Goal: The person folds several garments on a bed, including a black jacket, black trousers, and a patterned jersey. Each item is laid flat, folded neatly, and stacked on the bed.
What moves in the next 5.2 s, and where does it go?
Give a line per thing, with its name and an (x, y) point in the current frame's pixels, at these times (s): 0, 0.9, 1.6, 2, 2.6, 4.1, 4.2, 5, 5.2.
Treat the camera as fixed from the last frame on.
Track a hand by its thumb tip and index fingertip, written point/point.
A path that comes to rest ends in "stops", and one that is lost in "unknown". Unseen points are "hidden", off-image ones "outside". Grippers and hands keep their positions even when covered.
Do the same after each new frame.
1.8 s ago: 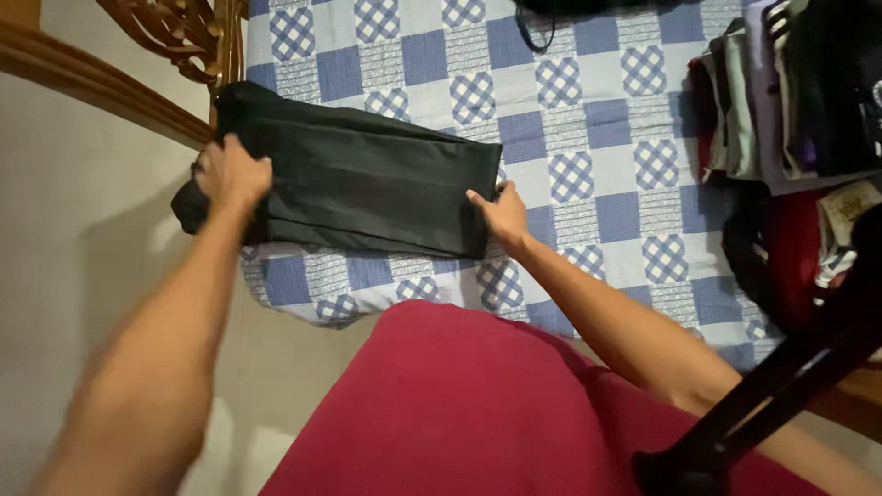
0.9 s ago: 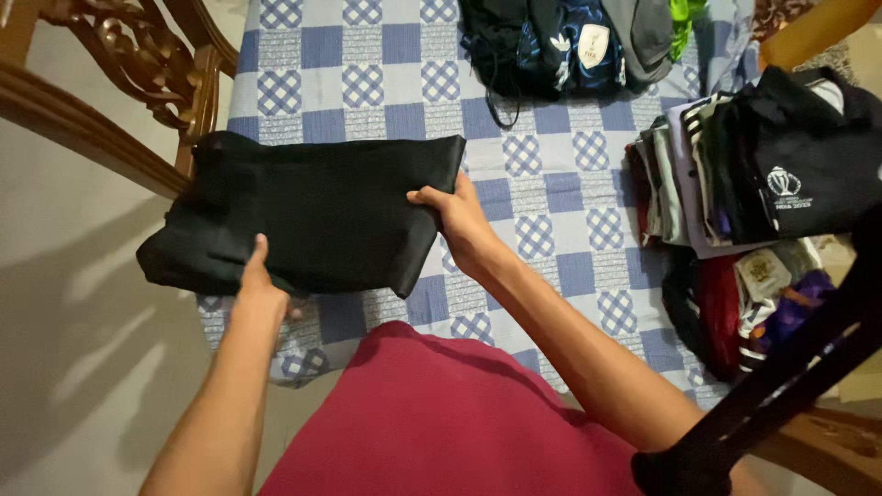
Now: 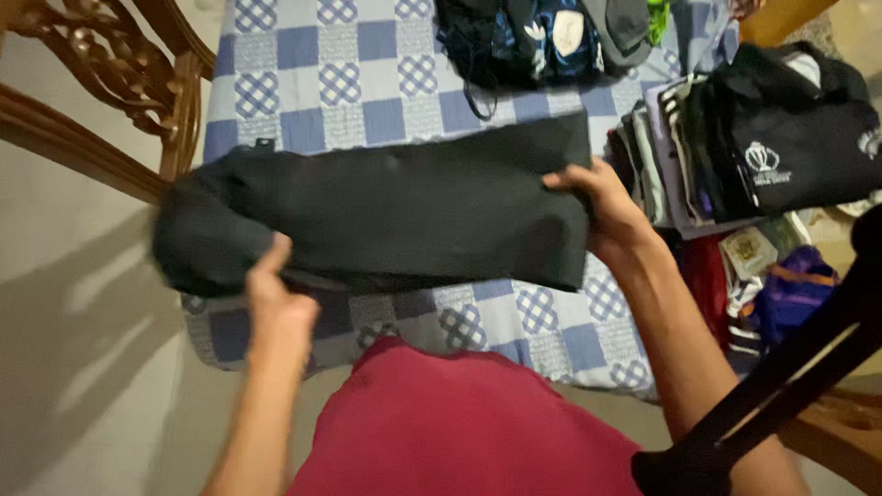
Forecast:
black trousers: (379, 214) (416, 241) (369, 226) (382, 231) (383, 242) (461, 243) (498, 248) (638, 280) (658, 286)
left hand: (283, 246)/(295, 239) (401, 264)/(390, 222) (303, 204)/(302, 194) (369, 249)/(353, 209) (330, 246)/(278, 239) (440, 210)/(460, 218) (482, 216)/(500, 226) (646, 276)/(620, 288) (613, 205)/(604, 208)
right hand: (554, 181)/(548, 167) (572, 244)/(576, 239) (320, 238)/(320, 198) (389, 242)/(396, 201) (421, 247)/(445, 236) (480, 224)/(485, 216) (520, 234)/(523, 220) (704, 273)/(741, 262) (722, 269)/(743, 263)

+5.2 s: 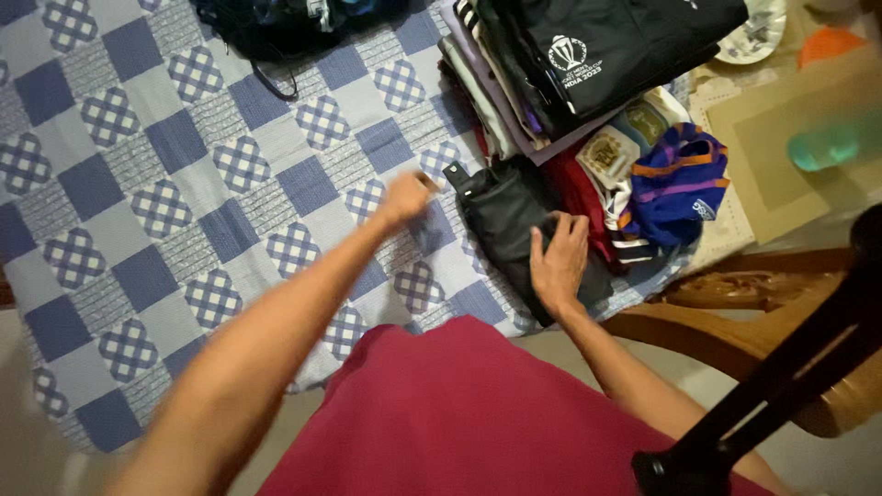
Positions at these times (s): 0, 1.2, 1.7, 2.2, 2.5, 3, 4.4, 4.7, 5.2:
black trousers: (521, 234) (542, 256) stops
navy jersey with blue swirl pattern: (324, 14) outside (293, 119) (316, 255) (306, 278) (297, 308) (442, 218) (293, 312) (159, 316)
left hand: (431, 182)/(428, 184) outside (326, 227)/(314, 211) (347, 413)/(347, 394) (321, 328)/(267, 294) (345, 402)/(350, 390) (513, 362)/(487, 367) (177, 424)/(234, 386) (108, 468)/(110, 458)
right hand: (534, 230)/(552, 215) (433, 246)/(430, 226) (426, 295)/(422, 281) (414, 352)/(412, 338) (396, 363)/(398, 346) (335, 345)/(344, 321) (565, 42)/(564, 17) outside (269, 295)/(269, 255)

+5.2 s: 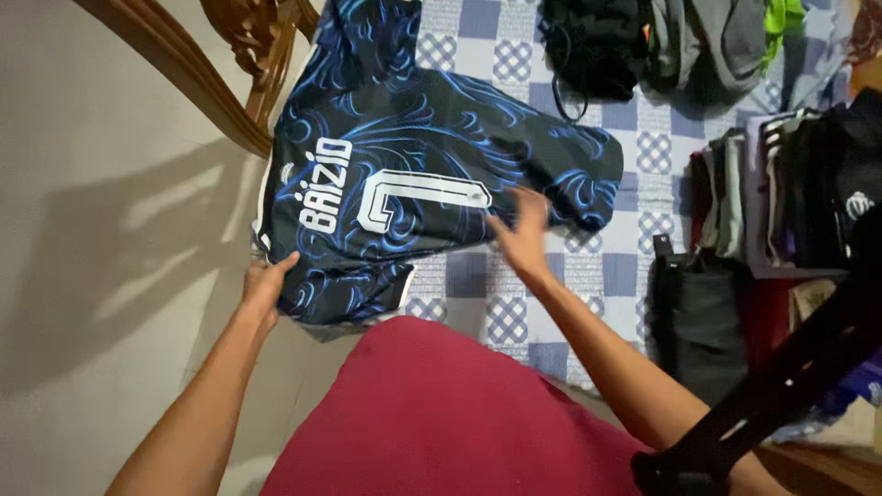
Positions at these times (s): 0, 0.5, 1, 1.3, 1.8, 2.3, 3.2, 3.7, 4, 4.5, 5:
navy jersey with blue swirl pattern: (413, 179) (435, 168) (433, 138) (425, 141) (430, 142) (449, 202) (450, 217) (456, 210) (459, 206) (454, 201) (447, 192)
left hand: (298, 256)/(293, 253) (315, 233)/(323, 232) (259, 222)/(282, 221) (278, 228)/(285, 220) (255, 211)/(259, 206) (287, 271)/(273, 272) (268, 219)/(255, 220) (307, 169)/(284, 148) (351, 115)/(347, 85) (420, 90)/(434, 65) (396, 71)/(398, 54)
right hand: (490, 217)/(512, 190) (602, 188)/(610, 190) (638, 139)/(622, 151) (553, 183)/(571, 185) (612, 177)/(622, 176) (619, 337)/(622, 328) (614, 275)/(629, 279) (625, 207)/(642, 198) (617, 146)/(632, 129) (586, 129)/(593, 121) (596, 110)/(602, 106)

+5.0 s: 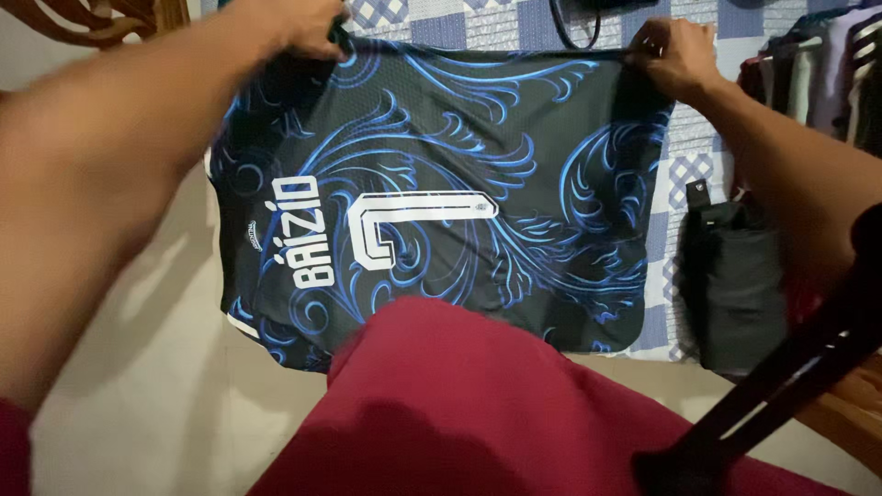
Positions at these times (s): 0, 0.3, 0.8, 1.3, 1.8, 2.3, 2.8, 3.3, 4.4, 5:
navy jersey with blue swirl pattern: (434, 204) (433, 201) (449, 220) (449, 243) (447, 228) (441, 204) (442, 198) (447, 210) (441, 219) (435, 197)
left hand: (338, 55)/(335, 25) (291, 49)/(298, 20) (250, 114)/(264, 71) (345, 278)/(327, 230) (260, 112)/(231, 112) (232, 83)/(232, 85) (251, 113)/(251, 122) (262, 184)/(257, 195) (223, 79)/(230, 81) (183, 9)/(198, 10)
right hand: (628, 58)/(639, 48) (640, 68)/(642, 59) (662, 142)/(661, 132) (634, 253)/(639, 216) (643, 154)/(657, 161) (665, 111)/(664, 124) (655, 112)/(665, 124) (619, 186)/(628, 180) (656, 112)/(663, 101) (649, 73)/(669, 42)

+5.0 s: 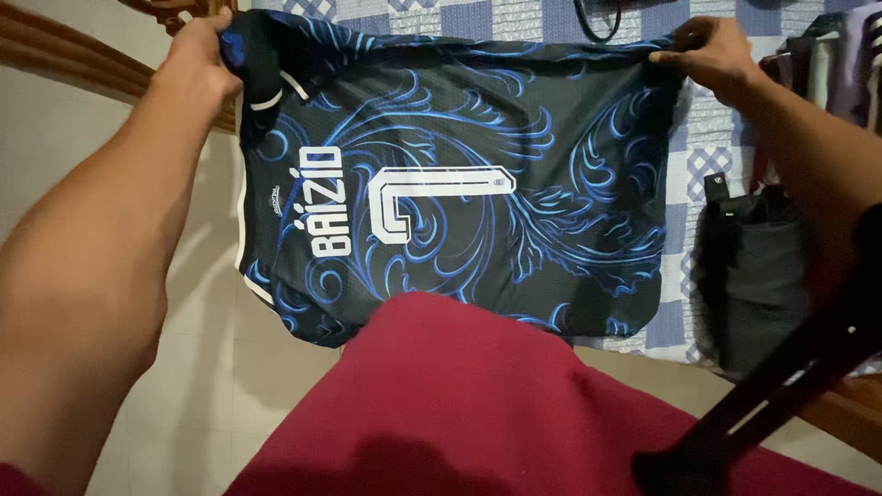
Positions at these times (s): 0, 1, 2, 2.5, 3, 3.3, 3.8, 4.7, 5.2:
navy jersey with blue swirl pattern: (452, 186) (453, 183) (459, 192) (456, 201) (457, 205) (455, 203) (456, 209) stops
left hand: (227, 12)/(240, 14) (295, 114)/(262, 60) (335, 201)/(329, 187) (349, 242)/(360, 219) (353, 156)/(362, 136) (336, 112)/(316, 76) (314, 144)/(283, 120) (302, 181)/(257, 149) (321, 313)/(298, 308)
right hand: (658, 63)/(676, 34) (662, 98)/(693, 75) (654, 152)/(650, 137) (656, 172)/(650, 154) (658, 188)/(653, 161) (663, 179)/(658, 166) (650, 134)/(667, 124) (647, 199)/(687, 185) (625, 307)/(644, 323)

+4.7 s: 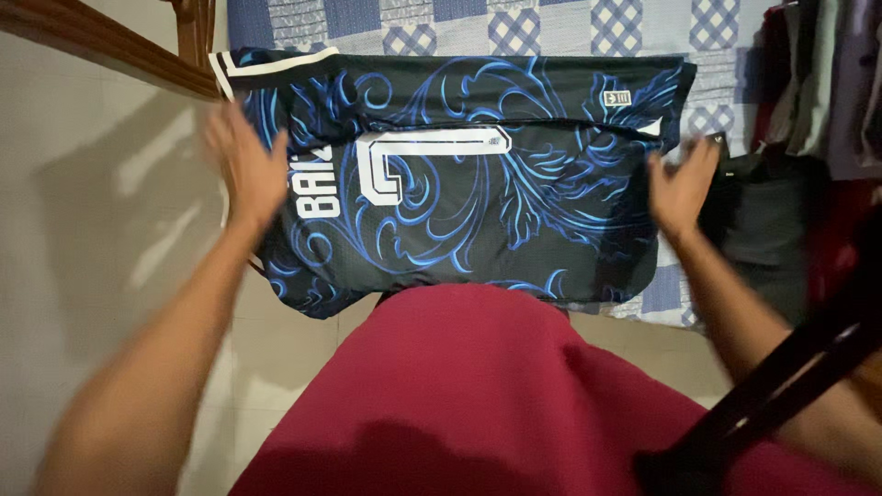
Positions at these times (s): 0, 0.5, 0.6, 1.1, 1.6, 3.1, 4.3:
navy jersey with blue swirl pattern: (448, 168) (444, 169) (441, 166) (442, 155) (442, 126) (439, 151) (453, 124)
left hand: (284, 137)/(231, 101) (310, 279)/(287, 274) (304, 281)/(292, 278) (240, 252)/(244, 268) (243, 97)/(247, 105) (247, 226)/(274, 225) (269, 175)/(260, 162)
right hand: (651, 157)/(693, 140) (622, 270)/(641, 286) (619, 271)/(631, 286) (650, 263)/(681, 248) (658, 142)/(653, 144) (647, 229)/(657, 220) (415, 200)/(420, 187)

